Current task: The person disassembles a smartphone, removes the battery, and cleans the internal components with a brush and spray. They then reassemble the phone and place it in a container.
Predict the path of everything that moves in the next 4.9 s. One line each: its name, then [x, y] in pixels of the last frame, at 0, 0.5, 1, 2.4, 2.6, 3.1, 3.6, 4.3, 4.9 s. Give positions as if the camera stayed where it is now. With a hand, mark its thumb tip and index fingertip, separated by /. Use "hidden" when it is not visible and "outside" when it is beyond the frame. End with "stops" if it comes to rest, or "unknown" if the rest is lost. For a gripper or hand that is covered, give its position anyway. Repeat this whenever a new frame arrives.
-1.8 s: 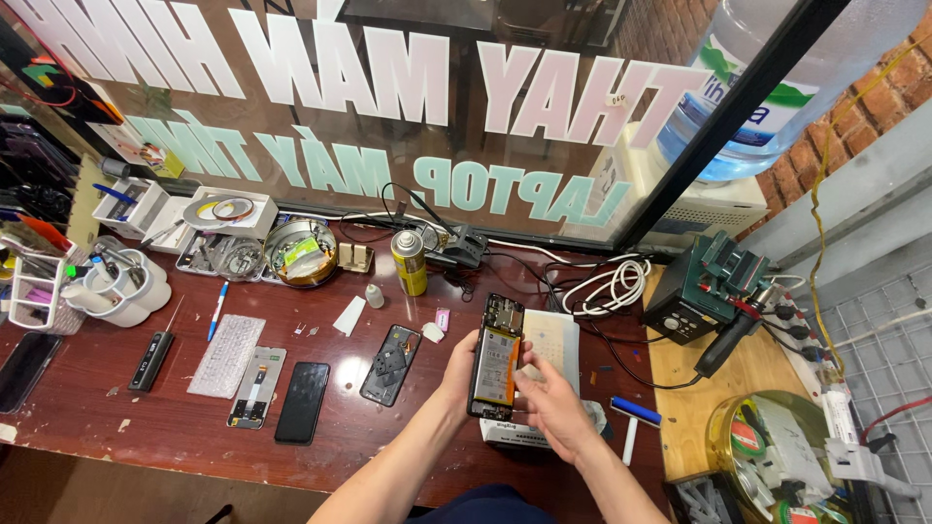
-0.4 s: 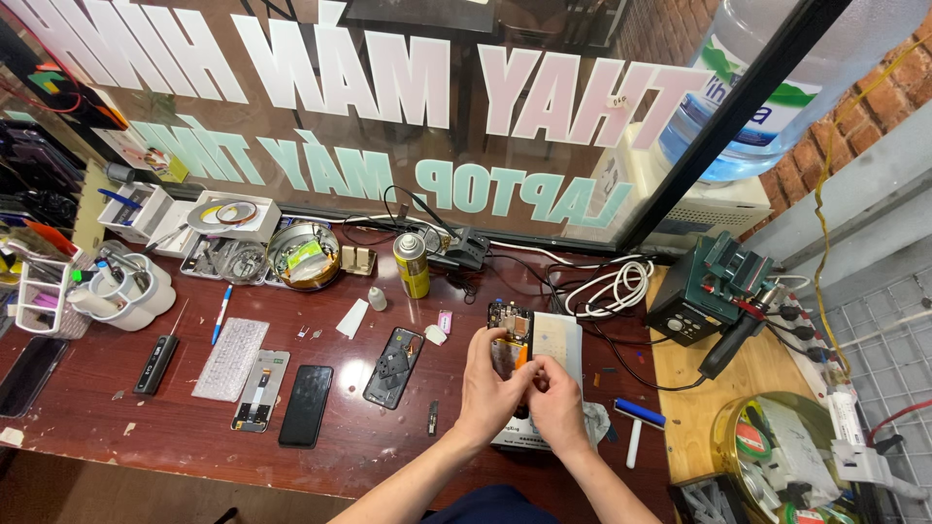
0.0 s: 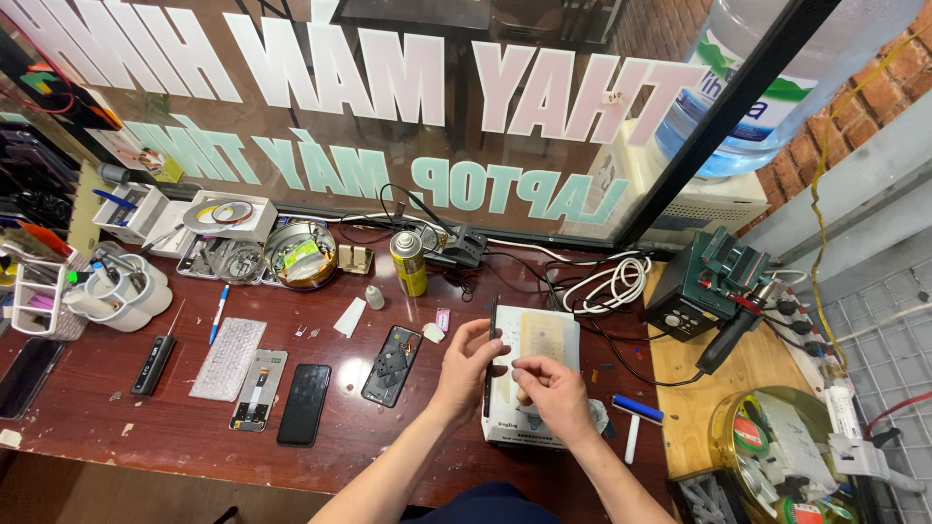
opened smartphone with exposed battery: [491, 360] [494, 356] [496, 356] [513, 368] [514, 367] [515, 368] [518, 369] [512, 368] [522, 348]
left hand: [498, 344]/[492, 322] [493, 340]/[502, 324] [504, 346]/[493, 320] [514, 354]/[517, 341] [515, 354]/[519, 343] [518, 354]/[521, 342] [518, 353]/[524, 342] [511, 348]/[504, 328] [539, 385]/[523, 334]
right hand: [516, 372]/[511, 366] [512, 369]/[507, 339] [493, 393]/[500, 361] [528, 356]/[527, 352] [528, 355]/[526, 352] [527, 358]/[525, 350] [528, 355]/[527, 348] [525, 358]/[522, 347] [531, 352]/[528, 343]

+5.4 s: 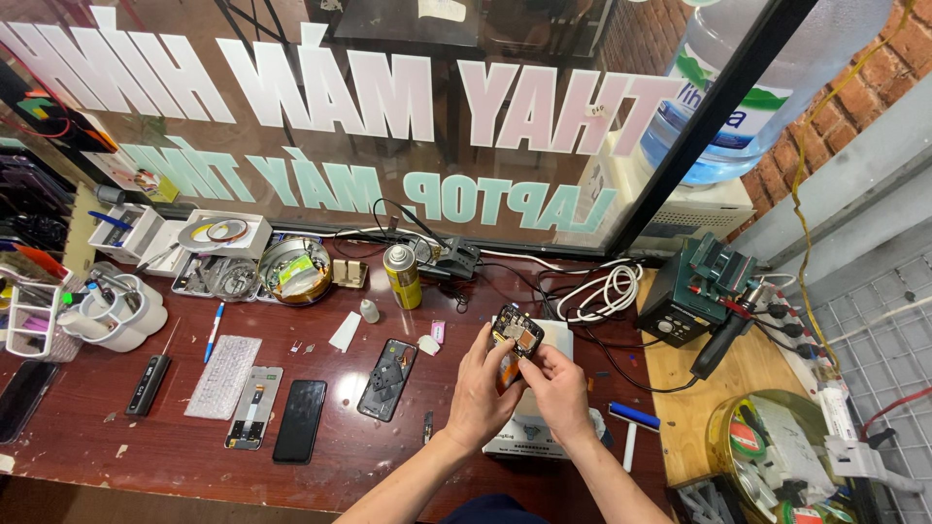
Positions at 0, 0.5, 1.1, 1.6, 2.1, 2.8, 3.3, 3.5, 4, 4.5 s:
opened smartphone with exposed battery: [511, 351] [511, 351] [489, 364] [488, 361] [499, 356] [508, 373] [511, 374] [511, 375] [513, 383] [512, 384]
left hand: [521, 385]/[510, 339] [523, 386]/[518, 345] [500, 356]/[494, 331] [495, 353]/[491, 330] [513, 367]/[499, 336] [498, 364]/[501, 354] [502, 365]/[505, 356] [500, 360]/[501, 341] [488, 339]/[492, 332] [494, 341]/[495, 332]
right hand: [522, 361]/[517, 348] [524, 360]/[517, 349] [518, 360]/[512, 343] [510, 370]/[501, 345] [511, 354]/[510, 346] [526, 362]/[520, 357] [526, 362]/[518, 354] [525, 364]/[515, 354] [522, 373]/[513, 364] [519, 374]/[511, 367]

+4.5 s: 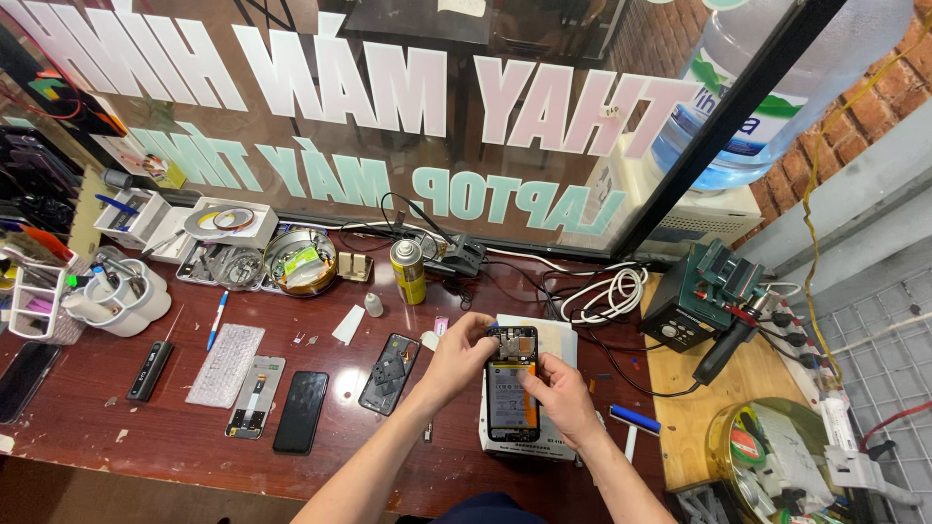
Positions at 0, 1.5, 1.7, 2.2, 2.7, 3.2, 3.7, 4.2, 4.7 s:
opened smartphone with exposed battery: [513, 383] [510, 370] [513, 357] [522, 361] [511, 351] [499, 345] [477, 382] [434, 365] [421, 395]
left hand: [494, 339]/[496, 330] [513, 348]/[510, 333] [518, 356]/[512, 347] [521, 358]/[517, 336] [506, 343]/[513, 345] [495, 341]/[500, 339] [447, 353]/[442, 322] [443, 357]/[448, 354] [427, 384]/[431, 379]
right hand: [519, 372]/[512, 365] [517, 375]/[517, 366] [522, 369]/[522, 357] [533, 349]/[527, 348] [536, 337]/[524, 343] [523, 349]/[517, 345] [507, 379]/[498, 367] [596, 329]/[592, 326] [497, 357]/[493, 349]

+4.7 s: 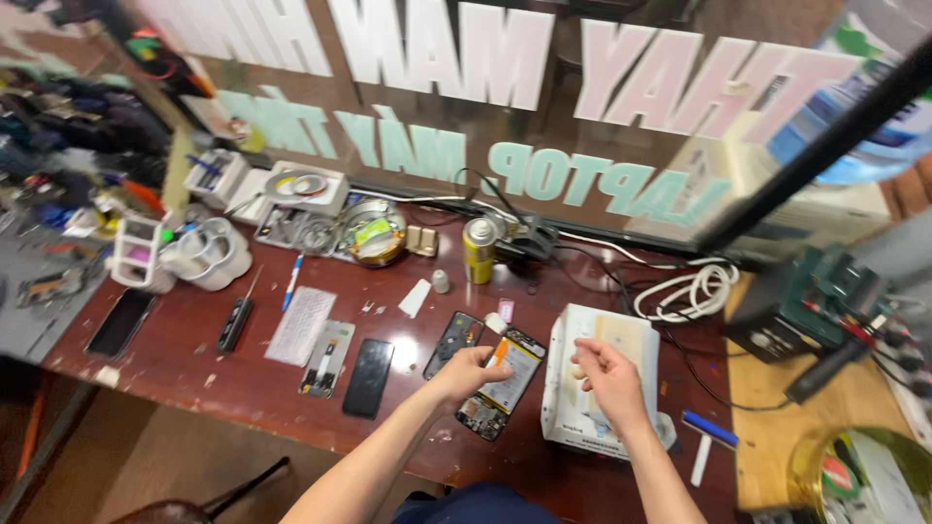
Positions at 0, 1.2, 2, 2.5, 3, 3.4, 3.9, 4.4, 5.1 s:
opened smartphone with exposed battery: [501, 383] [278, 337] [156, 291] [145, 276] [149, 276] [177, 269] [281, 270] [316, 259] [288, 231]
pink and white toothbrush: hidden hidden hidden [218, 203] [166, 178] [236, 181] [429, 211] [441, 218] [444, 215]
left hand: [508, 373]/[510, 369] [275, 315]/[284, 311] [156, 266]/[169, 266] [148, 256]/[160, 254] [151, 257]/[164, 254] [174, 249]/[188, 246] [281, 247]/[291, 244] [320, 248]/[328, 246] [299, 252]/[300, 232]
right hand: [581, 355]/[576, 346] [290, 307]/[290, 302] [203, 223]/[207, 221] [219, 215]/[223, 214] [157, 176]/[165, 181] [227, 181]/[233, 187] [425, 217]/[429, 213] [421, 218]/[414, 196] [431, 215]/[418, 191]

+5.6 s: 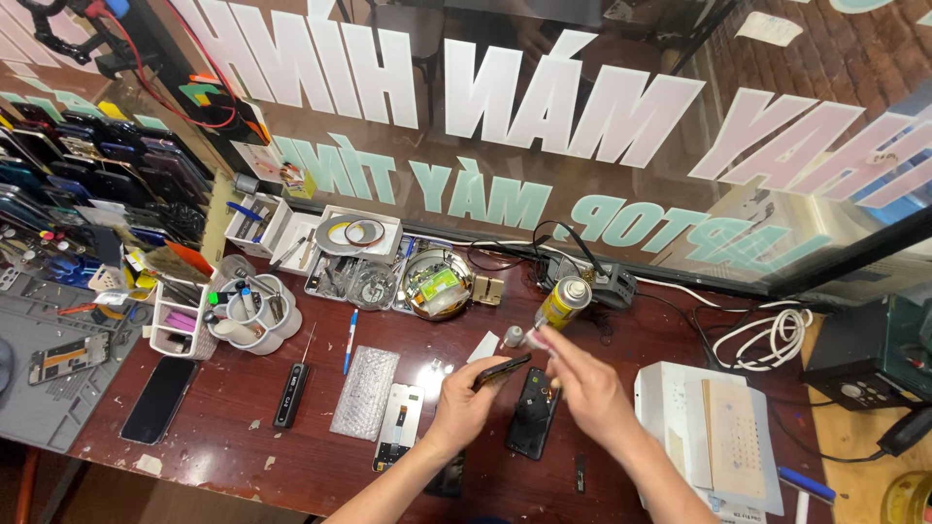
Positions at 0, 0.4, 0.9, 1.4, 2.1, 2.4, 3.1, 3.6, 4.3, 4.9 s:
pink and white toothbrush: [572, 365] [581, 373] [591, 369] [615, 316] [612, 320] [612, 320] [567, 369] [540, 398] [566, 369] [567, 377]
right hand: [556, 367]/[546, 330] [565, 370]/[554, 337] [571, 366]/[557, 334] [604, 316]/[600, 288] [593, 314]/[574, 286] [592, 313]/[574, 287] [541, 378]/[522, 338] [531, 394]/[506, 355] [540, 376]/[521, 336] [542, 379]/[525, 339]

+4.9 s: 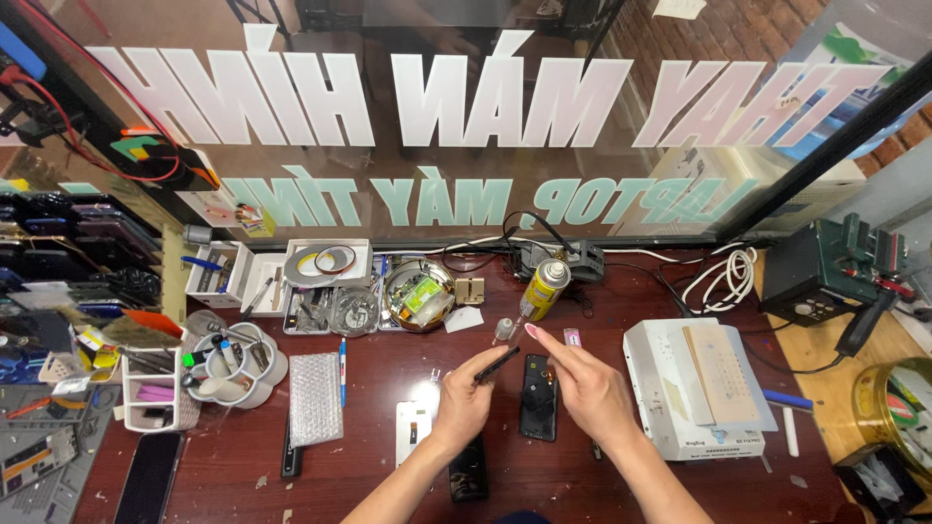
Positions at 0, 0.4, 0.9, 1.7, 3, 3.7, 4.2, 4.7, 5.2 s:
opened smartphone with exposed battery: [495, 364] [494, 368] [511, 383] [527, 410] [529, 388] [541, 389] [538, 391] [528, 392] [528, 389]
pink and white toothbrush: [566, 360] [551, 376] [602, 314] [608, 300] [592, 387] [621, 360] [615, 384] [602, 390] [616, 363]
left hand: [491, 374]/[503, 345] [492, 379]/[506, 350] [517, 381]/[513, 357] [523, 396]/[513, 374] [542, 391]/[540, 366] [546, 397]/[551, 369] [547, 395]/[547, 368] [538, 397]/[541, 367] [533, 396]/[534, 369]
right hand: [543, 366]/[521, 331] [548, 377]/[522, 341] [598, 323]/[595, 294] [592, 299]/[565, 276] [582, 396]/[553, 362] [597, 373]/[575, 339] [604, 381]/[579, 362] [600, 383]/[567, 361] [594, 370]/[568, 343]

